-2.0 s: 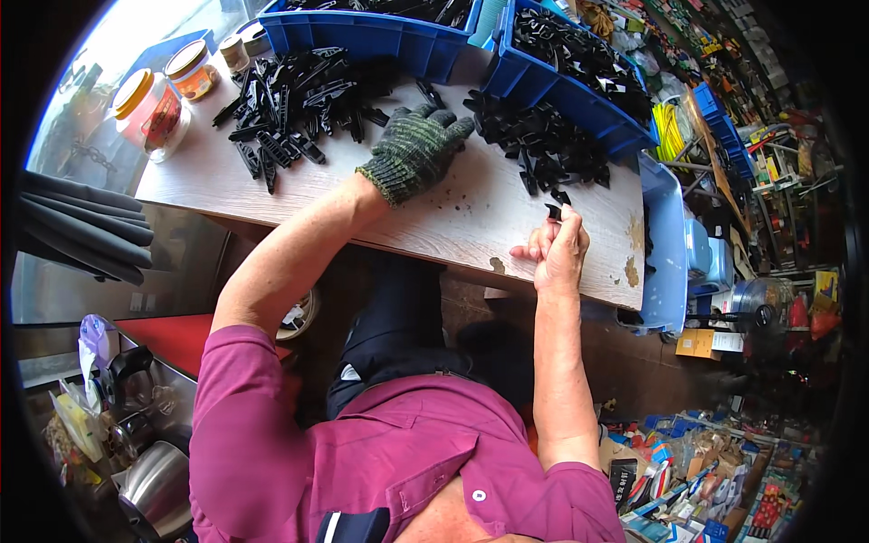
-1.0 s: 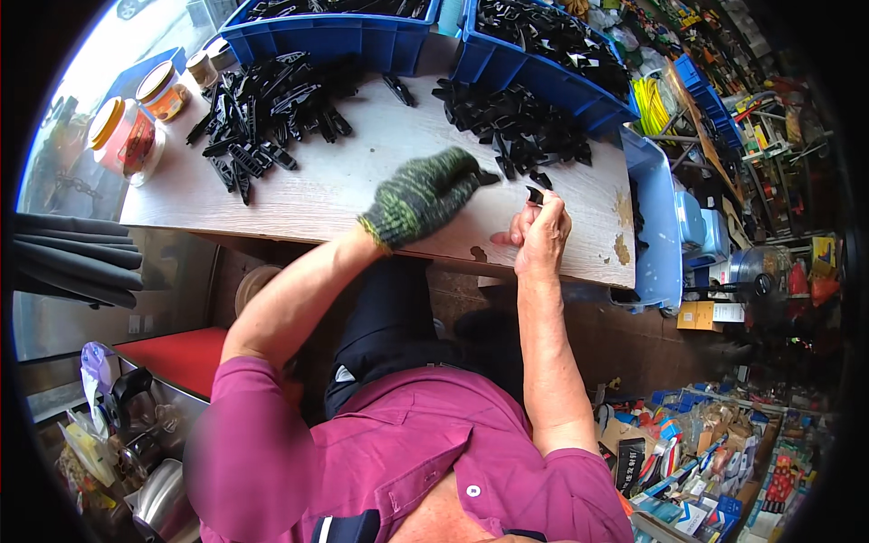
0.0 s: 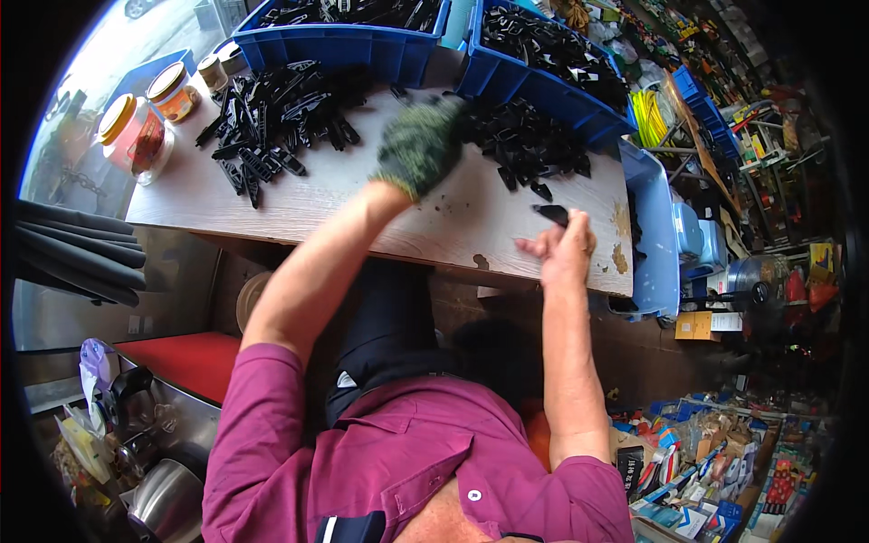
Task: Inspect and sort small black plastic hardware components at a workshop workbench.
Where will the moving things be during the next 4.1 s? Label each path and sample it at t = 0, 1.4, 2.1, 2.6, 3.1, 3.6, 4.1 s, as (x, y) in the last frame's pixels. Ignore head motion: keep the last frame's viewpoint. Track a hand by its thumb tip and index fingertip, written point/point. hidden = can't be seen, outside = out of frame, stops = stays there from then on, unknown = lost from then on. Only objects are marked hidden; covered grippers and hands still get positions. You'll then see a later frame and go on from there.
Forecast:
long black plastic clip lever: (401, 94) (479, 171) (453, 171) (437, 171) (472, 194) (510, 221) (513, 218)
small black plastic clip piece: hidden (540, 180) (537, 183) (526, 195) (512, 210) (529, 212) (524, 217)
left hand: (461, 133)/(459, 118) (474, 192)/(477, 171) (441, 180)/(452, 158) (512, 220)/(506, 201) (473, 200)/(464, 169) (493, 225)/(495, 210) (507, 214)/(506, 197)
right hand: (576, 207)/(564, 227) (532, 184)/(548, 181) (531, 185)/(544, 184) (519, 196)/(518, 208) (528, 197)/(520, 222) (545, 203)/(529, 221) (540, 212)/(529, 226)

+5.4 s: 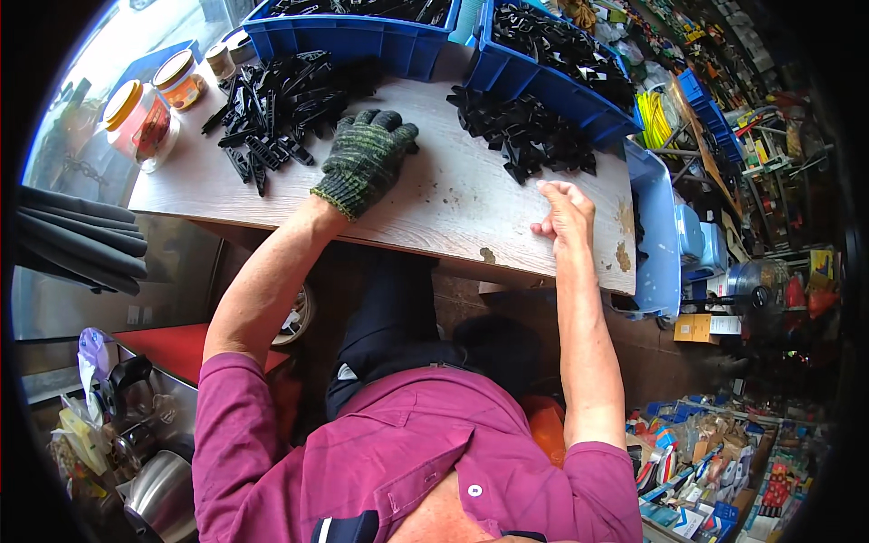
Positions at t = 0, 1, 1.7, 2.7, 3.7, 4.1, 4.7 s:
long black plastic clip lever: hidden (423, 154) (423, 154) (504, 198) (543, 209) (658, 250) hidden
small black plastic clip piece: hidden hidden (511, 192) (538, 197) (557, 212) hidden hidden
left hand: (399, 146)/(406, 132) (513, 205)/(520, 184) (508, 174)/(498, 165) (492, 202)/(492, 186) (507, 192)/(507, 171) (500, 169)/(498, 161) (499, 186)/(503, 166)
right hand: (543, 181)/(548, 185) (532, 191)/(529, 201) (519, 189)/(513, 188) (558, 186)/(542, 211) (570, 201)/(559, 217) (643, 220)/(631, 226) (510, 177)/(520, 172)

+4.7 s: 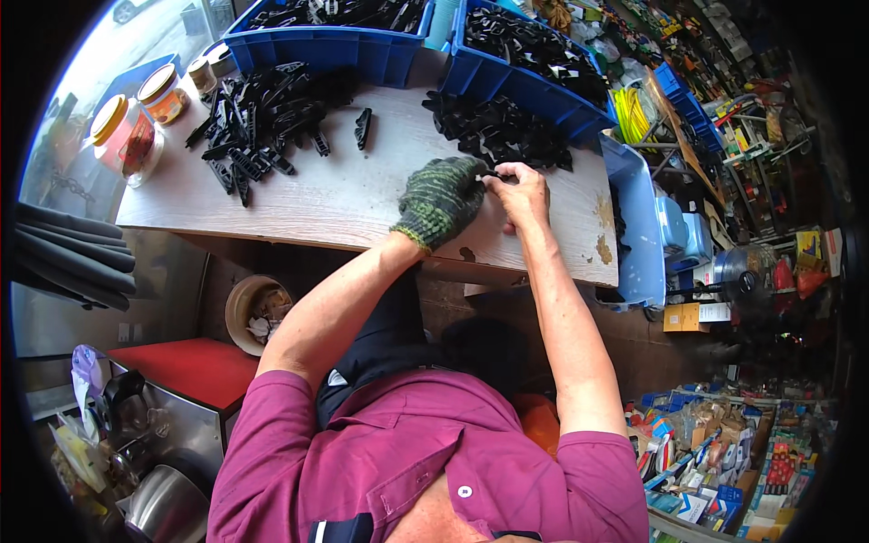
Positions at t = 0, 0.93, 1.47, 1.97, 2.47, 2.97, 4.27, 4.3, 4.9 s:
long black plastic clip lever: (363, 128) (377, 129) (384, 130) (486, 203) (501, 206) (509, 207) hidden hidden hidden
small black plastic clip piece: (489, 175) (492, 196) (496, 197) (509, 198) (511, 207) (531, 210) hidden hidden hidden
left hand: (476, 187)/(479, 168) (405, 138)/(393, 122) (381, 129)/(368, 132) (475, 208)/(474, 196) (494, 203)/(492, 187) (342, 135)/(350, 115) (365, 151)/(371, 136) (367, 152)/(373, 137) (374, 139)/(372, 112)
right hand: (487, 179)/(497, 173) (504, 181)/(497, 205) (511, 183)/(502, 208) (528, 190)/(510, 209) (523, 198)/(514, 215) (544, 198)/(532, 218) (512, 168)/(518, 176) (512, 168)/(518, 175) (523, 184)/(518, 193)

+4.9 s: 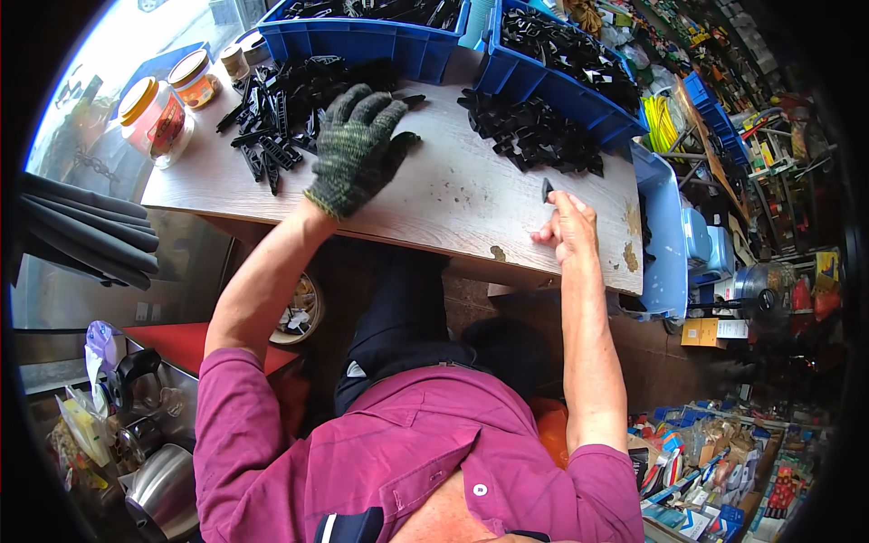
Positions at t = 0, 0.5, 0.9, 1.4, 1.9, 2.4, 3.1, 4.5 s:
long black plastic clip lever: (407, 141) (407, 141) (407, 141) (407, 141) (407, 141) (407, 141) hidden (529, 222)
small black plastic clip piece: (547, 190) (513, 205) (501, 197) hidden hidden hidden (524, 206) (531, 220)
left hand: (411, 133)/(410, 105) (503, 203)/(504, 187) (496, 184)/(495, 182) (510, 202)/(512, 190) (496, 182)/(499, 175) (504, 195)/(508, 187) (445, 191)/(447, 171) (519, 206)/(522, 193)
right hand: (556, 187)/(550, 196) (520, 197)/(515, 218) (513, 194)/(502, 194) (511, 191)/(504, 201) (509, 191)/(503, 195) (517, 194)/(506, 207) (539, 196)/(523, 213) (543, 210)/(537, 235)

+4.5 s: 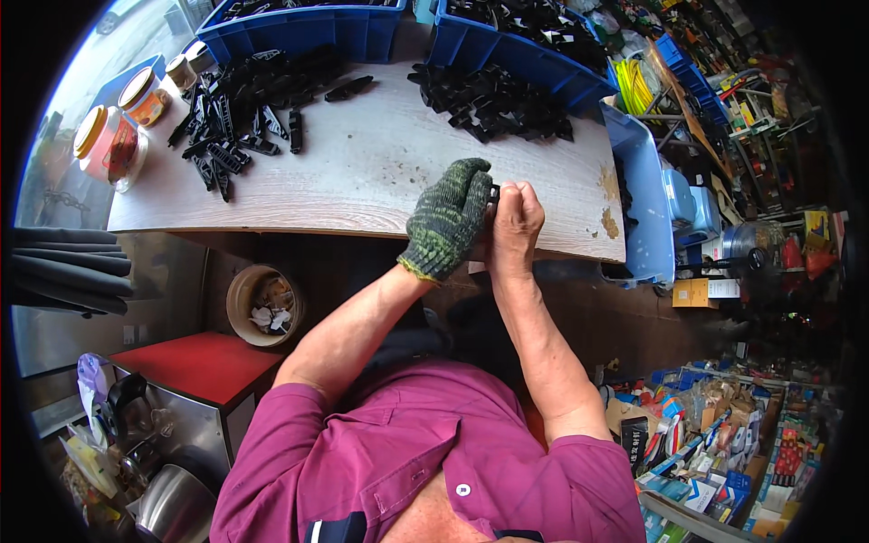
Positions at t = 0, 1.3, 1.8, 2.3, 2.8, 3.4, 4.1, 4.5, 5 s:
long black plastic clip lever: (295, 130) (295, 130) (295, 130) hidden hidden (459, 174) (519, 193) (535, 187) hidden
small black plastic clip piece: hidden (472, 133) (493, 154) (515, 178) (514, 181) (518, 183) (522, 193) (547, 191) hidden
left hand: (480, 180)/(484, 165) (464, 131)/(455, 111) (501, 189)/(496, 155) (295, 138)/(309, 109) (390, 166)/(415, 142) (443, 182)/(441, 168) (512, 182)/(508, 165) (473, 137)/(473, 130) (472, 143)/(476, 133)
right hand: (508, 182)/(504, 208) (535, 161)/(519, 165) (499, 166)/(492, 180) (528, 168)/(518, 192) (528, 171)/(516, 189) (532, 173)/(517, 187) (528, 184)/(523, 203) (560, 180)/(550, 194) (574, 169)/(571, 177)

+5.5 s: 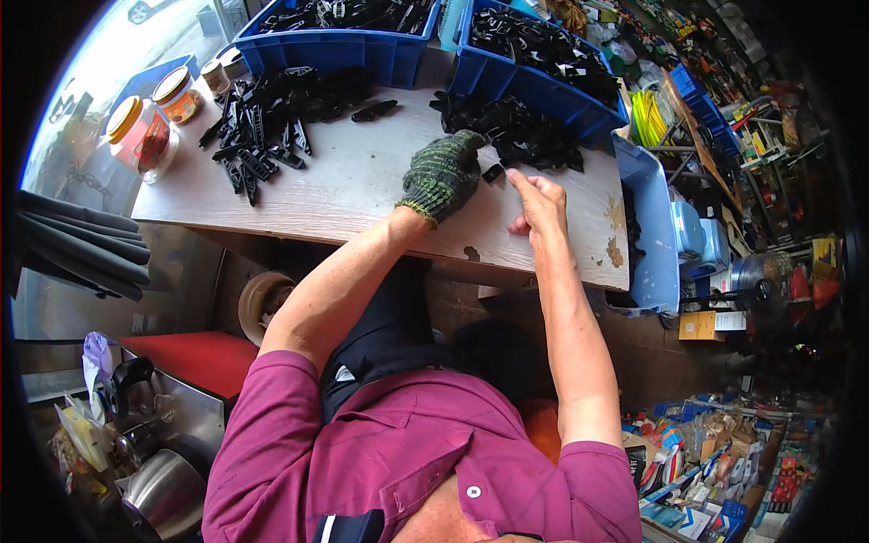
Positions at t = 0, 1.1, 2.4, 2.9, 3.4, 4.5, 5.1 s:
long black plastic clip lever: (375, 110) (375, 110) (504, 206) (515, 205) (603, 199) hidden hidden
small black plastic clip piece: (493, 172) (503, 190) (518, 197) (520, 203) (613, 206) hidden hidden
left hand: (471, 157)/(479, 140) (437, 135)/(426, 112) (488, 202)/(488, 195) (505, 199)/(504, 183) (449, 123)/(453, 107) (496, 167)/(494, 172) (373, 108)/(365, 90)
right hand: (510, 170)/(514, 184) (513, 177)/(504, 195) (533, 192)/(517, 200) (530, 197)/(525, 216) (622, 200)/(608, 213) (488, 180)/(494, 175) (524, 181)/(509, 196)

